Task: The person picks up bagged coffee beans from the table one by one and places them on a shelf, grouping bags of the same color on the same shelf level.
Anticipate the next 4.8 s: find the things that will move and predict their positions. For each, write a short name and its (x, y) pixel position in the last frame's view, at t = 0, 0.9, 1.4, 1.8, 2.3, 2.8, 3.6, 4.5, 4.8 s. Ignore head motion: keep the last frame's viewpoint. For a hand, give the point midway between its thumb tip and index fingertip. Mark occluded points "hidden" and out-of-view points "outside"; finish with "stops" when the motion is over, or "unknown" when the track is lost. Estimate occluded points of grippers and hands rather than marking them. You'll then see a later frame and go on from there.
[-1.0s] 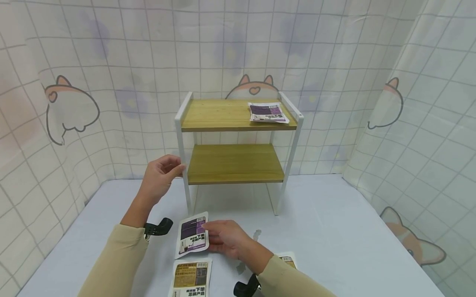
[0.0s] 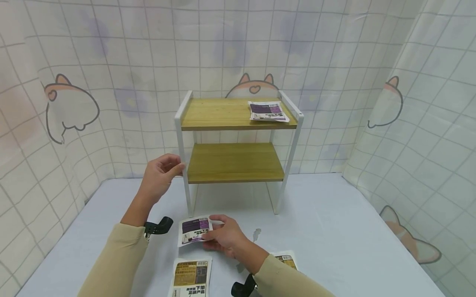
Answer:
white and purple coffee bag: (196, 230) (195, 230) (197, 230) (199, 228) (201, 224) (205, 222) (211, 216) (218, 197) (218, 190)
right hand: (207, 223) (208, 223) (209, 223) (211, 222) (214, 218) (219, 215) (226, 210) (233, 192) (234, 185)

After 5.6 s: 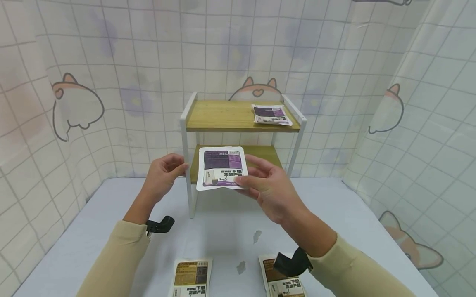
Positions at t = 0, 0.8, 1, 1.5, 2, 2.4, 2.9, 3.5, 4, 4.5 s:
white and purple coffee bag: (222, 167) (218, 140) (217, 137) (215, 132) (213, 130) (213, 126) (212, 125) (212, 125) (211, 122) (212, 119)
right hand: (239, 164) (235, 139) (234, 135) (230, 132) (227, 130) (226, 127) (228, 124) (224, 127) (223, 124) (225, 122)

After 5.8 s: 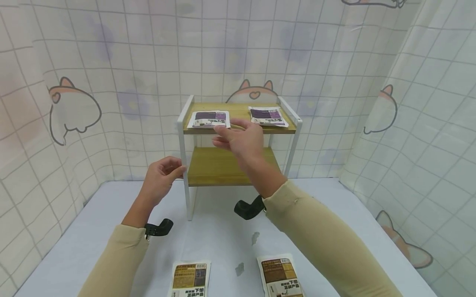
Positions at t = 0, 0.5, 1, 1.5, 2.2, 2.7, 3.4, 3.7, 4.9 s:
right hand: (222, 123) (220, 122) (219, 121) (220, 122) (223, 142) (234, 169) (256, 203) (268, 221) (287, 254)

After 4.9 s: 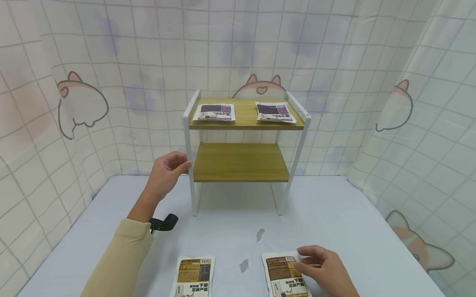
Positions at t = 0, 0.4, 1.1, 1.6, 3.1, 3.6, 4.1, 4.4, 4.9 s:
right hand: (292, 253) (293, 260) (293, 266) (290, 270) (286, 272) (286, 270) (286, 269) (287, 265) (290, 258)

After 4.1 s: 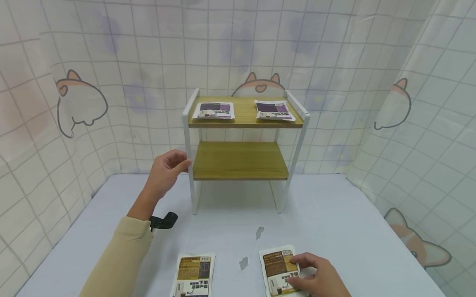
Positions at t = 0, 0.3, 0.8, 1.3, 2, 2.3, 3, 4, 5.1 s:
white and yellow-brown coffee bag: (281, 271) (282, 271) (283, 267) (283, 256) (279, 238) (276, 230) (275, 212) (273, 190) (270, 178)
right hand: (285, 266) (287, 262) (289, 256) (291, 246) (287, 230) (286, 223) (286, 209) (283, 191) (280, 179)

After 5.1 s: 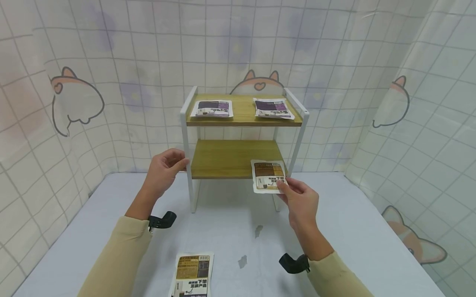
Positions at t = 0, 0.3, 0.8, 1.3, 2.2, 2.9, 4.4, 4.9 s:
white and yellow-brown coffee bag: (269, 177) (268, 175) (268, 172) (268, 172) (269, 172) (269, 170) (268, 166) (268, 165)

